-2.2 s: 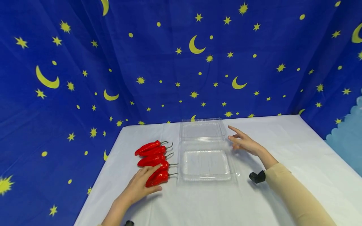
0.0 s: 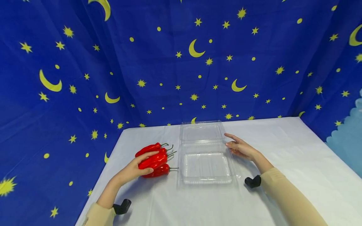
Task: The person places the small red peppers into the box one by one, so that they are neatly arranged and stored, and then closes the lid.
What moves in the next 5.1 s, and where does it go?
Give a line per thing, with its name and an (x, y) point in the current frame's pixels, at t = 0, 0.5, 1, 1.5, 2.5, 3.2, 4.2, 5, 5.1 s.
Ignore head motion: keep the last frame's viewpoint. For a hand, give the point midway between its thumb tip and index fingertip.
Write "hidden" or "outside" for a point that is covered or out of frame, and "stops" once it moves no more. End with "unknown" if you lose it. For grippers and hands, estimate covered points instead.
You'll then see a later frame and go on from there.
small red pepper: (153, 162) (191, 150) (212, 166) (210, 172) (206, 173) stops
left hand: (154, 161) (191, 151) (213, 166) (211, 173) (205, 157) (167, 141) (158, 164) (159, 169) (159, 169)

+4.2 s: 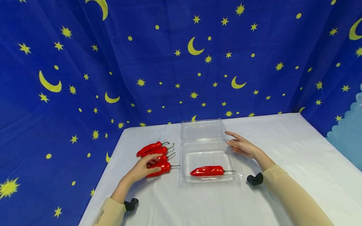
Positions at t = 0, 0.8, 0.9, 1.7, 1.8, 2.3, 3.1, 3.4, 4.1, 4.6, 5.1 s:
small red pepper: (158, 169) (158, 168) (158, 168) (159, 169) (159, 169) (159, 167) (156, 154) (156, 149) (172, 131) (191, 131) (205, 139)
left hand: (159, 162) (160, 167) (160, 167) (160, 171) (160, 171) (159, 170) (156, 156) (157, 149) (173, 131) (192, 131) (206, 139)

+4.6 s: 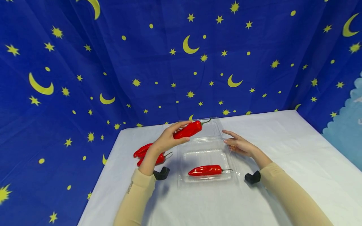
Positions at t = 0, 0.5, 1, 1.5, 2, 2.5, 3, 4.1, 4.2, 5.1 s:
small red pepper: (188, 131) (202, 138) (208, 149) (207, 160) stops
left hand: (189, 131) (203, 139) (209, 150) (208, 161) (207, 161) (208, 162) (206, 150) (168, 132) (165, 135) (158, 152)

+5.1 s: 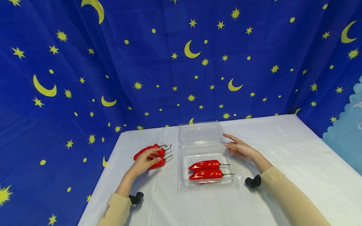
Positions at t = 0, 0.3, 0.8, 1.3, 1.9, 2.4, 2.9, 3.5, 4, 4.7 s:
small red pepper: (155, 163) (155, 163) (155, 163) (155, 164) (155, 163) (155, 161) (158, 147) (177, 132) (199, 135) (207, 148)
left hand: (159, 154) (159, 155) (160, 160) (158, 160) (157, 164) (158, 161) (160, 146) (180, 131) (203, 135) (211, 149)

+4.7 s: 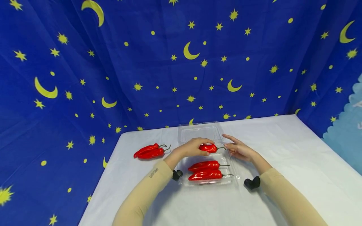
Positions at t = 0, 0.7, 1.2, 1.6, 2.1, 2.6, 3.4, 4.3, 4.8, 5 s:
small red pepper: (206, 148) (208, 157) (208, 157) (206, 157) (203, 158) stops
left hand: (211, 149) (213, 158) (212, 158) (211, 158) (209, 142) (180, 126) (154, 144) (155, 152) stops

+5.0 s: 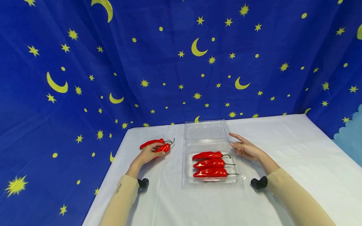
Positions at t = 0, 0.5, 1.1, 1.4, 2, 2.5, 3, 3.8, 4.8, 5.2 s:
small red pepper: (162, 149) (162, 135) (171, 130) (178, 131) (197, 134) (210, 146) (211, 155) (212, 164) (209, 165) (209, 165)
left hand: (162, 149) (162, 135) (171, 130) (179, 130) (198, 135) (211, 146) (214, 156) (216, 166) (207, 146) (192, 125)

